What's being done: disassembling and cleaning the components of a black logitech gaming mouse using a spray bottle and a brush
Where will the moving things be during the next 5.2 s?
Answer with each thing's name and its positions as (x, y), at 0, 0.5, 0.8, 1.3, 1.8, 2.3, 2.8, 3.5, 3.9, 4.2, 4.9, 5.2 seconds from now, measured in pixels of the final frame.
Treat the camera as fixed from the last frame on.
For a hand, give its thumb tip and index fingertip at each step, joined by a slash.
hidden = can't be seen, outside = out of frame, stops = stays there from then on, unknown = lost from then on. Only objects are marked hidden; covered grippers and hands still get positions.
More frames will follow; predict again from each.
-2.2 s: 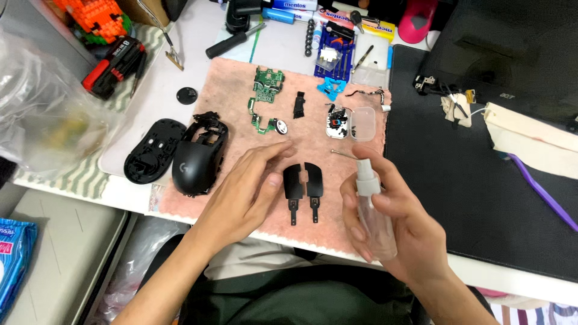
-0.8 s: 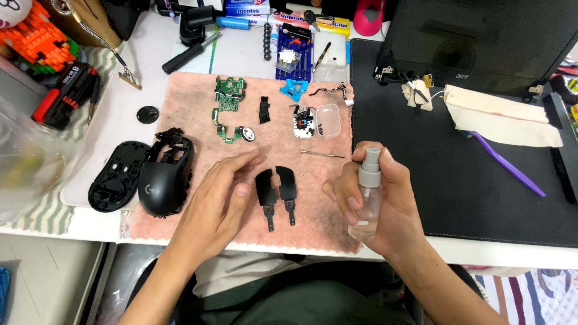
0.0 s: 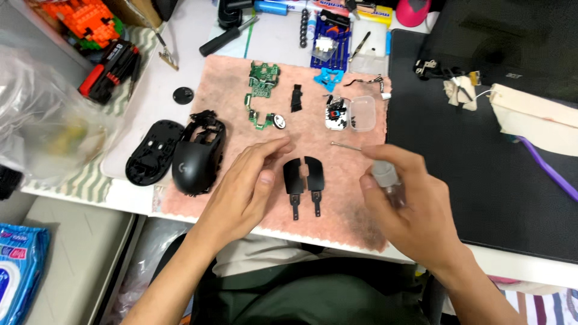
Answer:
clear spray bottle: (390, 185) (394, 168) (474, 121) (463, 124) (443, 129) stops
small black brush: (296, 97) (296, 97) (296, 97) (296, 97) (296, 97) (293, 99) (301, 103) (315, 167) (303, 181) (302, 177) (302, 182) (297, 171)
black mouse button cover: (294, 181) (294, 181) (294, 181) (294, 180) (292, 182) (287, 185) (285, 179) (284, 170) (286, 173) stops
left hand: (271, 174)/(288, 142) (293, 204)/(293, 145) (294, 205)/(296, 143) (298, 202)/(298, 138) (294, 205)/(295, 139) (285, 207)/(290, 139) (280, 198)/(284, 136) (282, 187)/(274, 130) (283, 189)/(275, 133) (287, 190)/(277, 137) stops
right hand: (368, 181)/(373, 153) (372, 176)/(383, 139) (461, 119)/(519, 66) (445, 128)/(489, 76) (532, 98)/(552, 82) (331, 105)/(288, 104) (307, 102)/(294, 99) (314, 171)/(308, 165) (303, 190)/(301, 176) (299, 186)/(296, 174) (300, 188)/(303, 180) (299, 176)/(302, 166)

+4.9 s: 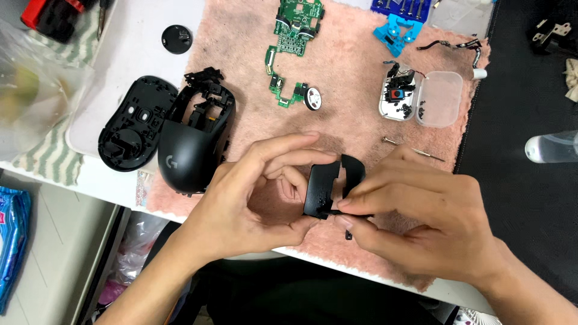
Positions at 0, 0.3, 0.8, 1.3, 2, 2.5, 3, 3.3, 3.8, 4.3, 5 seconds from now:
small black brush: (344, 213) (337, 192) (341, 183) (337, 186) (338, 169) (342, 174) (354, 167) (349, 168) (346, 173) (336, 178) (345, 171)
right hand: (339, 221)/(346, 212) (338, 200)/(346, 189) (340, 188)/(352, 184) (332, 186)/(344, 189) (339, 173)/(344, 165) (342, 174)/(348, 176) (353, 169)/(374, 186) (352, 173)/(364, 198) (374, 183)/(348, 186) (353, 197)/(338, 186) (348, 174)/(367, 188)

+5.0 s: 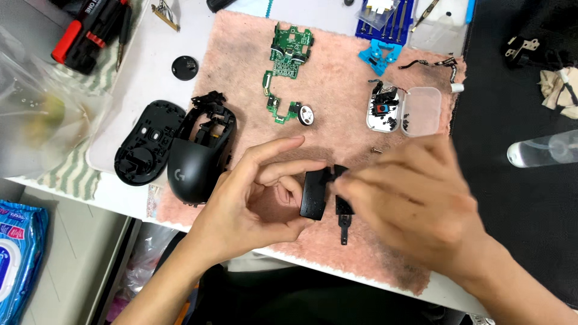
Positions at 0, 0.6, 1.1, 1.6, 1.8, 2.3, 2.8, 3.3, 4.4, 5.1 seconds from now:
small black brush: (331, 177) (330, 182) (318, 214) (319, 192) (310, 210) (338, 177) (329, 165) (321, 183) (303, 207) (320, 184)
left hand: (312, 224)/(301, 145) (310, 224)/(302, 145) (312, 224)/(304, 147) (311, 221)/(304, 145) (313, 220)/(305, 144) (315, 215)/(313, 144) (317, 219)/(314, 139) (309, 221)/(309, 141) (310, 222)/(308, 142) (318, 213)/(302, 134)
right hand: (335, 180)/(351, 192) (351, 193)/(337, 192) (332, 218)/(326, 218) (333, 193)/(326, 191) (327, 210)/(317, 210) (347, 179)/(346, 174) (340, 167)/(340, 165) (325, 194)/(323, 179) (322, 200)/(307, 207) (332, 193)/(329, 189)

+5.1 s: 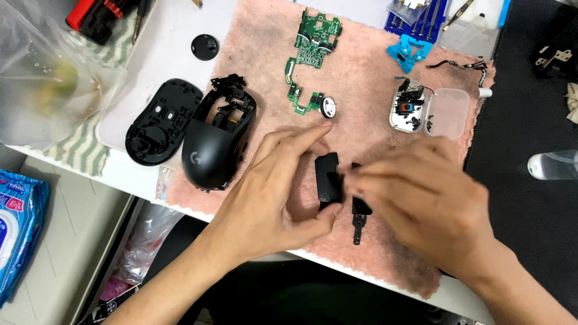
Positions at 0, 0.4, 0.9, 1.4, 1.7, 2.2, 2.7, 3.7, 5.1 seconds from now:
small black brush: (340, 178) (335, 161) (330, 177) (328, 202) (330, 218) (322, 231) (314, 243) (317, 232) (323, 216)
black mouse button cover: (328, 181) (327, 183) (321, 185) (319, 188) (320, 191) stops
left hand: (336, 208)/(329, 125) (322, 209)/(327, 123) (316, 211)/(325, 126) (314, 214)/(323, 131) (308, 214)/(321, 132) (315, 210)/(321, 140) stops
right hand: (353, 188)/(350, 184) (352, 166)/(349, 167) (344, 178)/(335, 176) (347, 198)/(338, 195) (351, 225)/(343, 223) (341, 241)/(330, 239) (332, 245)/(324, 246) (331, 234)/(328, 231) (340, 221)/(335, 218)

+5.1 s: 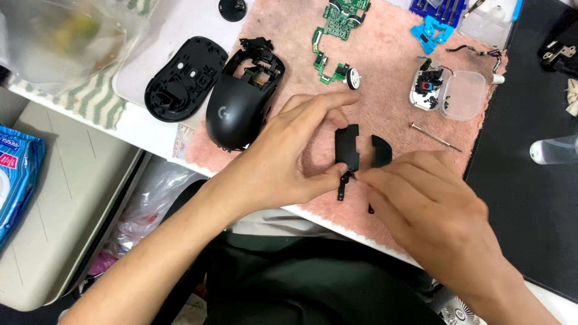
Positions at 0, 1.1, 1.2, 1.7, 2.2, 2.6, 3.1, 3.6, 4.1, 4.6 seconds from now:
small black brush: (351, 176) (391, 196) (391, 201) (387, 223) (402, 227) (411, 236) (410, 235) (415, 230) (406, 224) (432, 198)
black mouse button cover: (347, 153) (347, 152) (347, 152) (346, 151) (346, 150) (345, 151) (345, 157) (372, 179) (372, 185) (352, 185)
black mouse button cover: (381, 155) (408, 164) (406, 162) (402, 163) (420, 170) (408, 174) stops
left hand: (340, 171)/(360, 98) (345, 172)/(364, 95) (344, 179)/(368, 95) (352, 173)/(376, 95) (353, 180)/(376, 99) (354, 179)/(374, 98) (344, 180)/(369, 101) (388, 206)/(396, 114) (387, 221)/(389, 110) (373, 207)/(379, 97)
right hand: (367, 181)/(363, 178) (414, 203)/(409, 202) (415, 208)/(410, 207) (413, 232)/(397, 221) (428, 250)/(415, 228) (433, 254)/(426, 237) (414, 258)/(418, 247) (429, 237)/(438, 230) (428, 232)/(432, 224) (451, 207)/(461, 199)

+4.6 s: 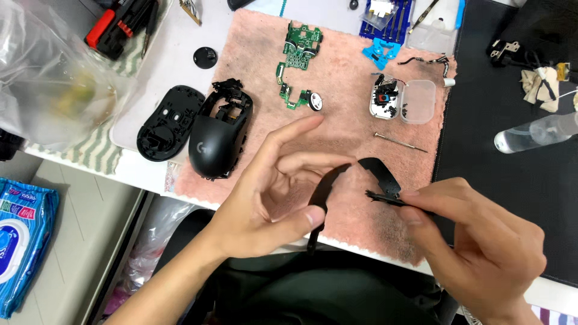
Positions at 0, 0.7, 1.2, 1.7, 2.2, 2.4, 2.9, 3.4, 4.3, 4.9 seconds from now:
small black brush: (387, 199) (437, 189) (453, 185) (482, 196) (444, 225) (437, 207) (433, 175) (425, 212) (430, 189) (436, 181)
black mouse button cover: (322, 196) (317, 167) stops
black mouse button cover: (382, 177) (382, 177) (382, 177) (382, 177) (391, 213) stops
left hand: (322, 212)/(319, 119) (316, 189)/(320, 125) (326, 175)/(341, 139) (439, 216)/(409, 146) (411, 234)/(408, 158) (409, 235)/(407, 163) (408, 237)/(397, 156) (408, 234)/(397, 152) (403, 234)/(395, 152) (408, 233)/(395, 146)
right hand: (404, 205)/(412, 196) (445, 189)/(450, 183) (464, 185)/(466, 179) (487, 202)/(489, 195) (449, 225)/(434, 218) (422, 212)/(415, 206) (427, 186)/(416, 174) (425, 210)/(422, 210) (410, 185)/(410, 187) (407, 186)/(404, 180)

